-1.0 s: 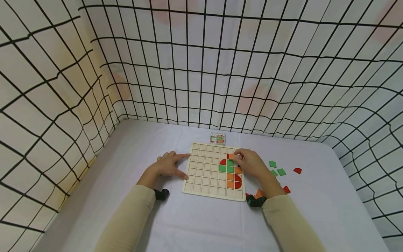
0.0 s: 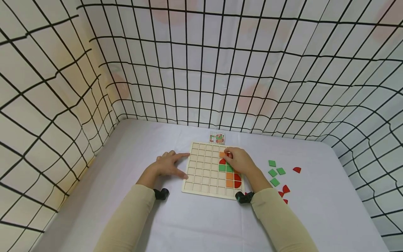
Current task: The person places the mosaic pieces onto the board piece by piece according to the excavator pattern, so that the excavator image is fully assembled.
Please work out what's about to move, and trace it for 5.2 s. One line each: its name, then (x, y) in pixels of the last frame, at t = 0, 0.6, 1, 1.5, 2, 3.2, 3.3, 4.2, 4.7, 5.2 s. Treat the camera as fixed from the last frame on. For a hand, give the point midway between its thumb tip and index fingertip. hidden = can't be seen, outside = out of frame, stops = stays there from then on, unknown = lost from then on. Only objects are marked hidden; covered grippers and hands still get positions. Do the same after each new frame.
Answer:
orange square tile: (260, 193) (260, 193) (260, 193) (260, 193) (260, 193) (260, 193) (260, 193) (259, 189) (250, 180) (233, 176)
right hand: (226, 155) (234, 155) (249, 157) (261, 165) (267, 179) (262, 195) (262, 194) (262, 191) (253, 183) (238, 180)

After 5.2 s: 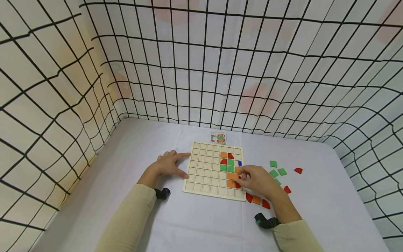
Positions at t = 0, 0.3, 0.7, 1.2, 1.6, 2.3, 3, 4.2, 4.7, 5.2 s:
orange square tile: (234, 176) (229, 176) (225, 175) stops
orange square tile: hidden hidden hidden hidden hidden hidden (268, 194) (264, 191) (250, 186) (236, 184)
right hand: (239, 180) (232, 179) (228, 177) (227, 176) (235, 175) (264, 185) (271, 196) (267, 193) (253, 188) (242, 186)

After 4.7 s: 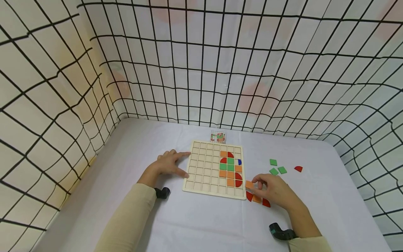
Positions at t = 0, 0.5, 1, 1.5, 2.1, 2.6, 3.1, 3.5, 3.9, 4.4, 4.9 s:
orange square tile: (250, 185) (236, 182) (226, 182) (222, 181) stops
right hand: (253, 187) (242, 185) (231, 185) (227, 184) (226, 183) (242, 174) (269, 172) (278, 174) stops

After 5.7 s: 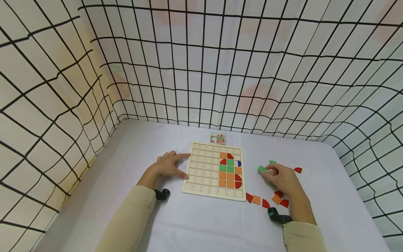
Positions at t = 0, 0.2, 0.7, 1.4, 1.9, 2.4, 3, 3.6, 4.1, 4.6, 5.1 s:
green square tile: (262, 169) (256, 168) (237, 166) (217, 167) stops
right hand: (266, 172) (260, 171) (241, 169) (221, 169) (219, 167) (220, 167) (253, 162) (279, 164) (277, 165) stops

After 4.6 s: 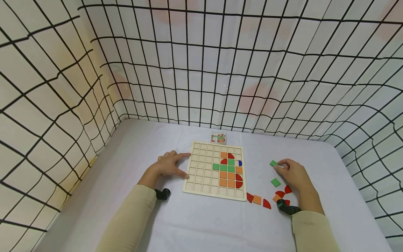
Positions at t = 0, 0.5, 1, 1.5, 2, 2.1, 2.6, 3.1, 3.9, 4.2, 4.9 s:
green square tile: (274, 163) (271, 164) (266, 162) (254, 160) (242, 160) (240, 160) (227, 161) (219, 161) stops
right hand: (279, 166) (276, 165) (271, 163) (260, 162) (247, 163) (245, 163) (231, 163) (223, 161) (220, 161) (227, 158) (260, 161)

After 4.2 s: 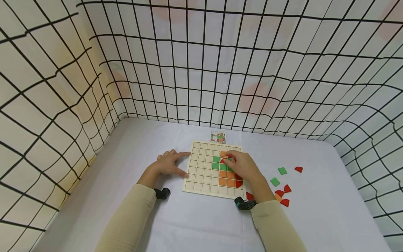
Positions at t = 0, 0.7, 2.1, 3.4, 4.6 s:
red quarter-circle tile: (299, 169) (299, 169) (299, 168) (290, 165) (257, 158)
right hand: (227, 158) (259, 161) (303, 170) (294, 166) (261, 159)

